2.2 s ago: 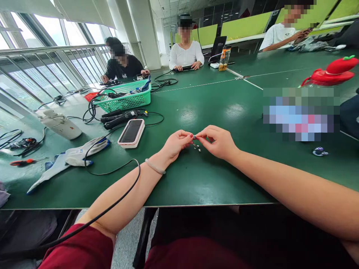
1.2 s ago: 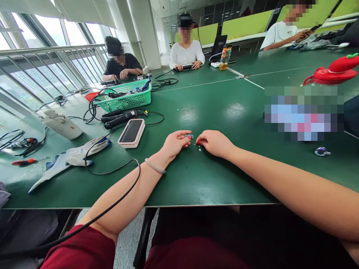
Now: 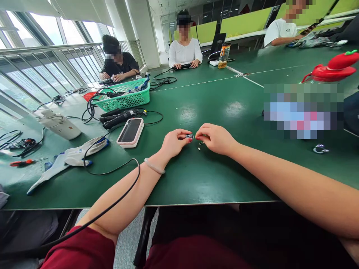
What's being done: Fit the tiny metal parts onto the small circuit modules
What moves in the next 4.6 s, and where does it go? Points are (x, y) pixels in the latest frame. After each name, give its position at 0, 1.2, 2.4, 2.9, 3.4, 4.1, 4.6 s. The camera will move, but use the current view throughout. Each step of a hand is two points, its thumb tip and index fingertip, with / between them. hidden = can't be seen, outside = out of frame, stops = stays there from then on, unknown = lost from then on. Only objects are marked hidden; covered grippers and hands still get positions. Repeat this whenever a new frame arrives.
tiny silver metal part: (199, 149) (199, 149) (199, 149) (199, 149) (197, 138) hidden hidden
left hand: (192, 140)/(192, 134) (198, 146)/(195, 140) (193, 138)/(191, 135) (194, 142)/(192, 137) (195, 143)/(191, 138) stops

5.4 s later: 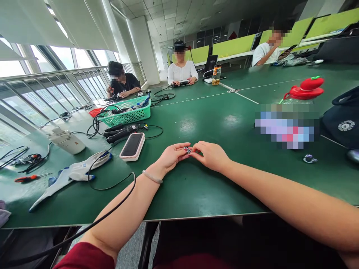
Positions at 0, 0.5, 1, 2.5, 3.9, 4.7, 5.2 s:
left hand: (188, 150)/(190, 144) (152, 147)/(155, 144) (155, 148)/(155, 145) (192, 152)/(193, 156) (187, 154)/(191, 147) (193, 158)/(194, 146) (192, 154)/(193, 146)
right hand: (191, 154)/(194, 153) (195, 146)/(196, 147) (195, 147)/(196, 148) (195, 156)/(193, 153) (195, 150)/(191, 150) stops

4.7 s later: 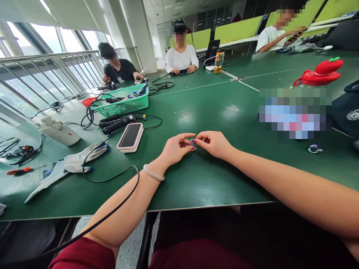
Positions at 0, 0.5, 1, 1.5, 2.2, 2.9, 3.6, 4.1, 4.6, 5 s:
small blue circuit module: (192, 143) (191, 143) (183, 140) (184, 140) (189, 146) (189, 146) (188, 144) (188, 146) (190, 147) (185, 140)
left hand: (194, 148)/(196, 137) (194, 145)/(194, 136) (188, 142)/(189, 139) (185, 143)/(189, 138) (192, 150)/(190, 143) (195, 152)/(191, 145) (190, 149)/(187, 143) (191, 150)/(187, 144) (195, 153)/(190, 147) (189, 143)/(183, 141)
right hand: (194, 141)/(197, 145) (195, 142)/(194, 147) (197, 145)/(197, 148) stops

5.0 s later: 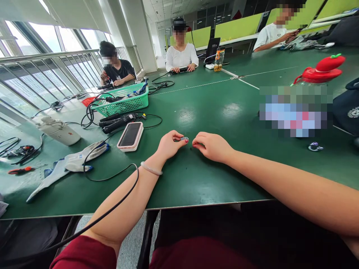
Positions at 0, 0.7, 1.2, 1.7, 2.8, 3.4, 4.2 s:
small blue circuit module: (185, 139) (189, 141) (190, 142) (188, 139) (190, 145) (189, 146) (189, 140)
left hand: (189, 141)/(183, 139) (193, 146)/(185, 143) (194, 147)/(187, 144) (194, 143)/(186, 140) (194, 151)/(187, 145) (195, 152)/(188, 146) (193, 142)/(193, 137)
right hand: (195, 145)/(192, 146) (196, 142)/(194, 144) (196, 143)/(196, 146) (197, 138)/(194, 137) (198, 141)/(197, 144) (194, 144)/(191, 147) (191, 143)/(194, 143)

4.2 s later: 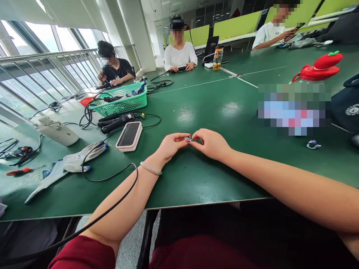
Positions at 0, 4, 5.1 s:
right hand: (190, 142)/(193, 142) (212, 161)/(208, 152) (194, 139)/(191, 137)

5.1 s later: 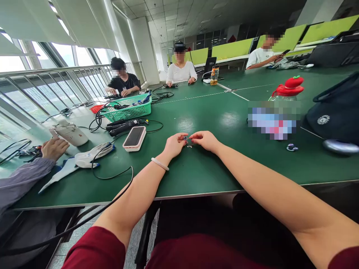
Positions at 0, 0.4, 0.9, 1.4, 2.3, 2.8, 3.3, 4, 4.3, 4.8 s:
left hand: (186, 142)/(189, 135) (189, 143)/(191, 137) (189, 144)/(191, 135) (185, 144)/(187, 140) (187, 144)/(186, 140) (191, 148)/(186, 143) stops
right hand: (192, 141)/(189, 140) (191, 138)/(192, 142) (190, 138)/(191, 142) (190, 148)/(189, 146) (193, 141)/(192, 143) (189, 142)/(189, 145) (194, 140)/(192, 142) (196, 142)/(194, 146) (194, 140)/(192, 143) (193, 141)/(192, 144)

